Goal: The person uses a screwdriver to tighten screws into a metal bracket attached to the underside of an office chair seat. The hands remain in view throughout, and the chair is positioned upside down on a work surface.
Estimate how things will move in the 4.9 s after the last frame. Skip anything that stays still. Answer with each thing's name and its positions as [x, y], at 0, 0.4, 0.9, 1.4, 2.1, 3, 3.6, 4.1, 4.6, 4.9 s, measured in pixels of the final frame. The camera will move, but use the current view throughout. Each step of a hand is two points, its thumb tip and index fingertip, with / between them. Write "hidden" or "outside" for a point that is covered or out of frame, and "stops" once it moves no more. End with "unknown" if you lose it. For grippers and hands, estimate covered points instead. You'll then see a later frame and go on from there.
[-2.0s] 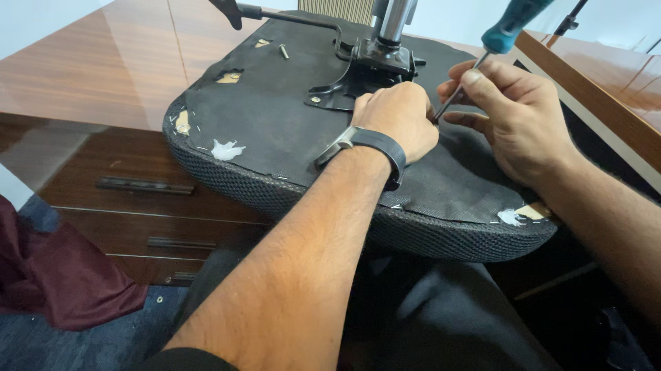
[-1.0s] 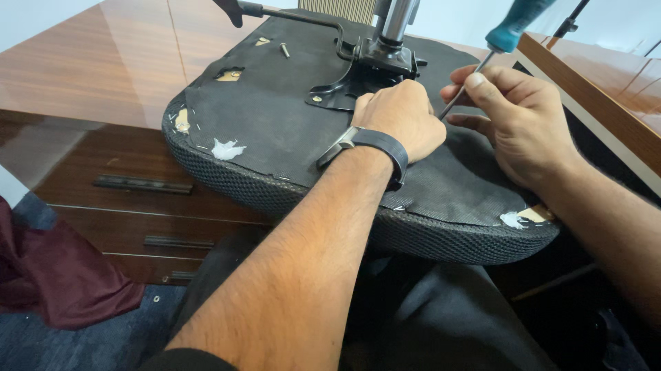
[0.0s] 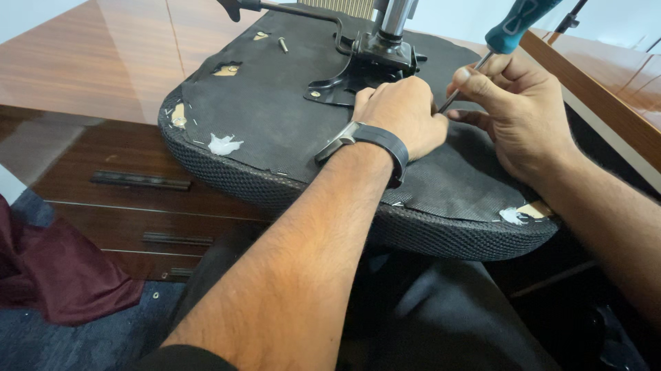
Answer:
teal-handled screwdriver: [501, 39] [496, 38] [514, 44] [507, 45] [501, 38] [501, 36] [489, 48] [499, 35] [503, 40] [500, 32]
right hand: [467, 75]/[470, 83] [470, 78]/[459, 86] [476, 72]/[471, 71] [465, 74]/[468, 90] [479, 78]/[460, 72] [477, 75]/[456, 70] [471, 80]/[461, 81] [486, 66]/[468, 64] [480, 66]/[488, 73] [489, 62]/[471, 62]

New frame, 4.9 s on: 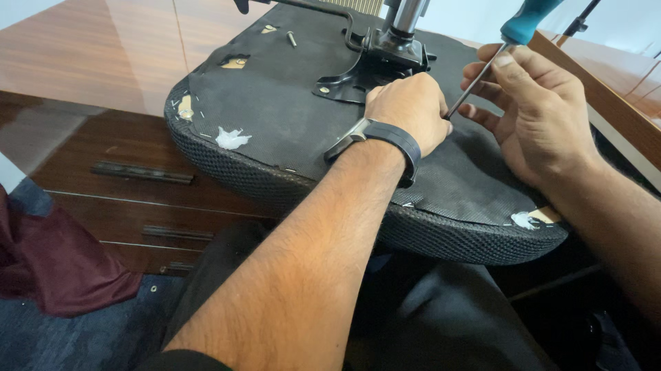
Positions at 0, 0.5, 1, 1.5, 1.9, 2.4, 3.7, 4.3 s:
teal-handled screwdriver: [516, 32] [520, 41] [512, 33] [499, 35] [462, 104] [497, 199] [509, 205] [528, 108]
left hand: [450, 127]/[445, 117] [448, 128]/[442, 122] [448, 127]/[440, 122] [448, 124]/[438, 117] [453, 111]/[440, 106] [458, 131]/[431, 122] [514, 201]/[445, 154] [443, 133]/[434, 125]
right hand: [503, 62]/[485, 62] [492, 67]/[500, 70] [495, 65]/[483, 72] [490, 69]/[485, 67] [486, 73]/[471, 68] [467, 135]/[439, 112] [484, 152]/[482, 152] [518, 96]/[488, 89]

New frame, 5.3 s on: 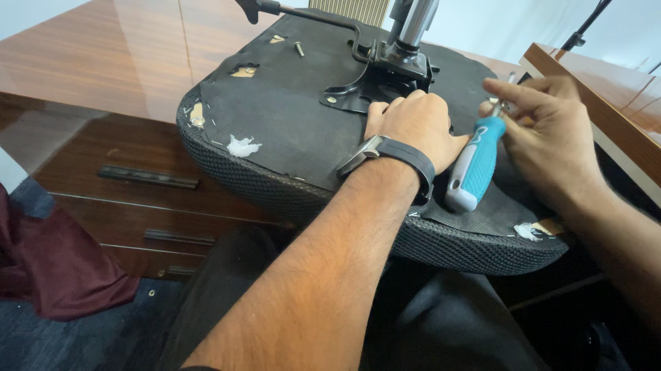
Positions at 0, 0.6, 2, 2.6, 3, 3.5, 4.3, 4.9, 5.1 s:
teal-handled screwdriver: [489, 130] [557, 72] [537, 60] [535, 65] [518, 60] [504, 60] [531, 60] stops
left hand: [483, 143]/[443, 132] [444, 132]/[441, 131] [445, 135]/[442, 132] [443, 134]/[442, 132] [455, 131]/[445, 132] [456, 132]/[443, 129] [446, 138]/[439, 132] stops
right hand: [485, 115]/[488, 96] [489, 98]/[479, 105] [488, 101]/[478, 85] [484, 94]/[475, 91] [486, 96]/[489, 101] [479, 98]/[470, 92] [500, 95]/[487, 98] [495, 90]/[484, 83] [501, 87]/[500, 86]

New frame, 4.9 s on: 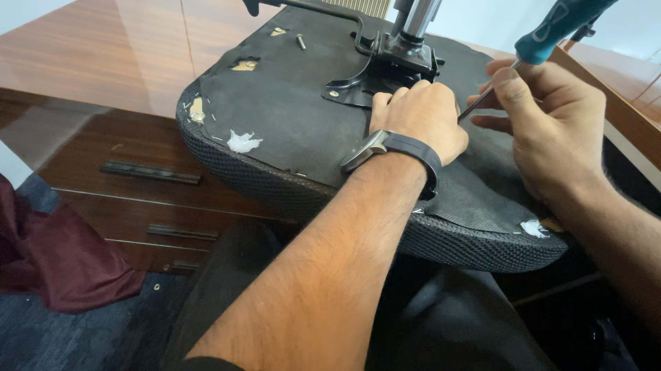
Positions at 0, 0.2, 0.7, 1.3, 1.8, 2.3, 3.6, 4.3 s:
right hand: [502, 80]/[491, 73] [509, 77]/[508, 76] [511, 73]/[493, 73] [496, 86]/[494, 75] [502, 82]/[490, 79] [502, 77]/[487, 77] [508, 79]/[499, 74] [514, 75]/[499, 73]

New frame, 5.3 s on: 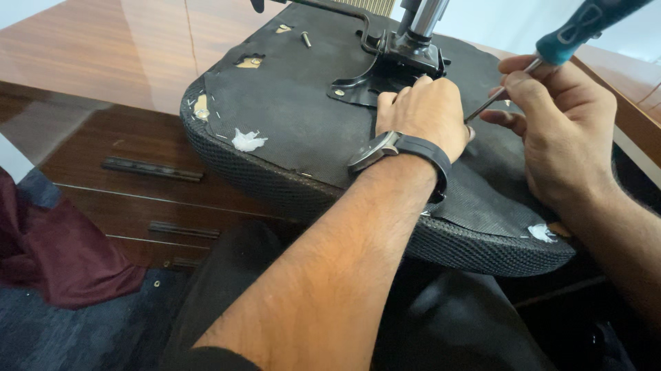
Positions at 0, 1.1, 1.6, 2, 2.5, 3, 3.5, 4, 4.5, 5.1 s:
teal-handled screwdriver: [555, 48] [554, 37] [544, 40] [552, 36] [548, 39] [550, 40] [553, 36] [557, 34] [558, 40] [554, 37]
right hand: [520, 86]/[503, 79] [524, 75]/[510, 69] [518, 70]/[509, 73] [530, 72]/[505, 67] [526, 68]/[502, 68] [521, 68]/[517, 73] [529, 68]/[508, 64] [533, 69]/[507, 62] [524, 71]/[499, 67] [521, 73]/[509, 71]

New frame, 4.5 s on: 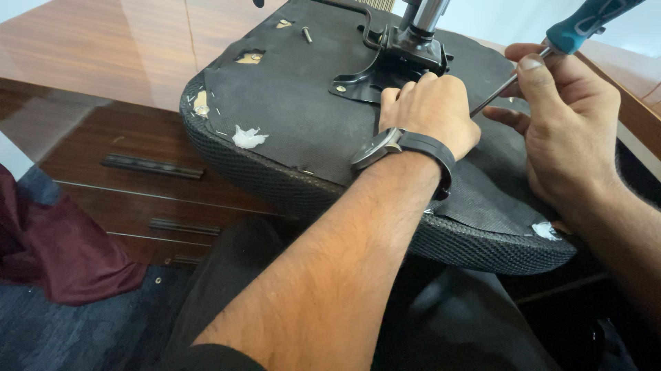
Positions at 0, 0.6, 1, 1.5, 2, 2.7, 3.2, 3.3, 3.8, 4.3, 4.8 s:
right hand: [529, 68]/[504, 64] [525, 70]/[513, 69] [529, 63]/[506, 55] [533, 70]/[518, 69] [536, 60]/[514, 63] [540, 61]/[511, 62] [527, 67]/[533, 60] [526, 67]/[529, 62] [533, 65]/[519, 64] [533, 62]/[515, 56] [530, 69]/[511, 61]

